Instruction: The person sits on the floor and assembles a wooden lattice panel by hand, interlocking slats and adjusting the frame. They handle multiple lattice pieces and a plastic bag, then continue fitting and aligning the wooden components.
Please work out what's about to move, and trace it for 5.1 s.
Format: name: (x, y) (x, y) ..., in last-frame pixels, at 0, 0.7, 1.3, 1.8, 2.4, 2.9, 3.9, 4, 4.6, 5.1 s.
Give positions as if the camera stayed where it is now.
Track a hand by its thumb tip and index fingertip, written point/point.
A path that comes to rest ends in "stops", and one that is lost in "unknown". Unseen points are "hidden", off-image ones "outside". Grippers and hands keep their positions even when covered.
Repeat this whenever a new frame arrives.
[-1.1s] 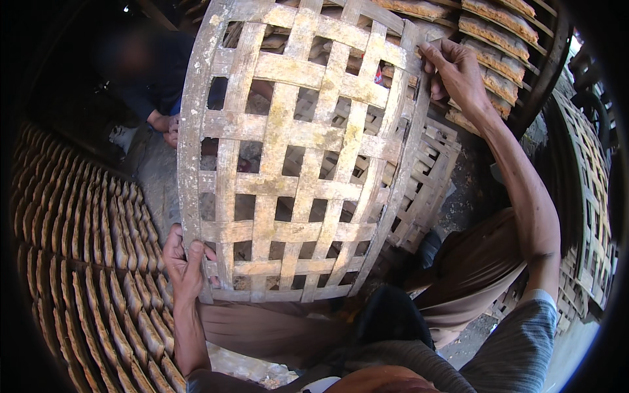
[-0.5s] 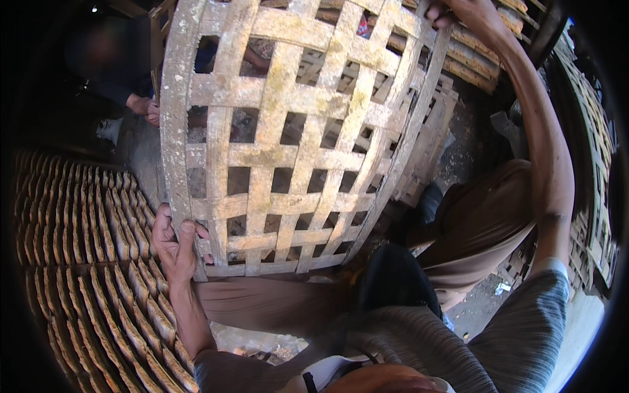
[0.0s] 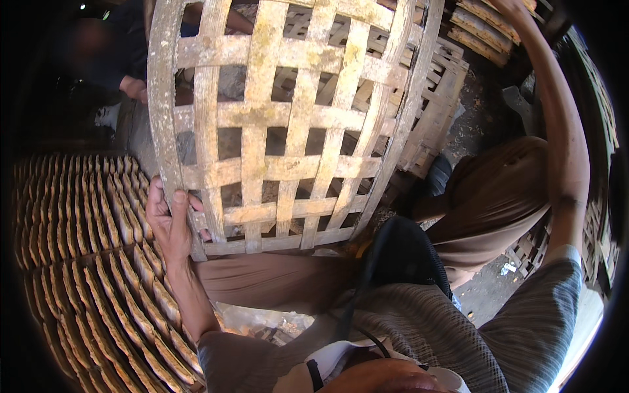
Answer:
woven bamboo lattice panel: (290, 98) (261, 125) (267, 130) (269, 131) (263, 134) (215, 163) (170, 220) (176, 211) (198, 222) (197, 186)
left hand: (179, 185)/(180, 177) (170, 180)/(176, 170) (174, 178)/(183, 168) (167, 175)/(178, 165) (166, 180)/(178, 166) (151, 205)/(150, 195) (145, 270)/(151, 266) (158, 265)/(166, 261) (217, 275)/(225, 271) (205, 245)/(206, 238)
right hand: outside (352, 93)/(368, 84) (342, 127)/(340, 122) (353, 172)/(352, 159) (329, 147)/(344, 160) (358, 111)/(362, 112) (418, 116)/(395, 92) (419, 117)/(396, 91) (419, 120)/(399, 93) (264, 109)/(269, 80)

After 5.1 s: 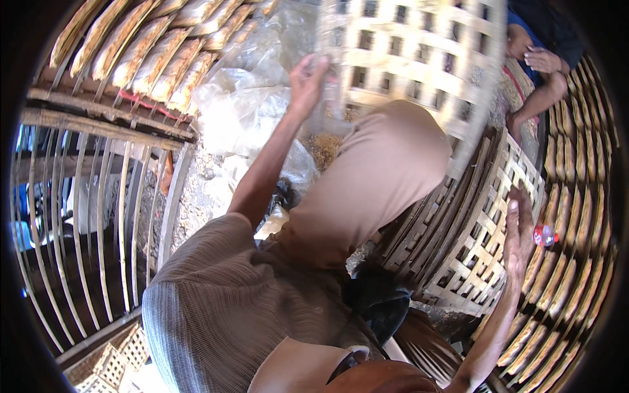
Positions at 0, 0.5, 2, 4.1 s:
woven bamboo lattice panel: (413, 59) (540, 165) (472, 240) (472, 240)
clear plastic bag: hidden hidden (511, 151) (402, 78)
left hand: (327, 58)/(329, 56) (397, 93)/(391, 84) (463, 56)/(468, 50) (377, 75)/(371, 70)
right hand: (515, 200)/(521, 185) (589, 243)/(584, 243) (583, 201)/(567, 198) (414, 103)/(415, 106)

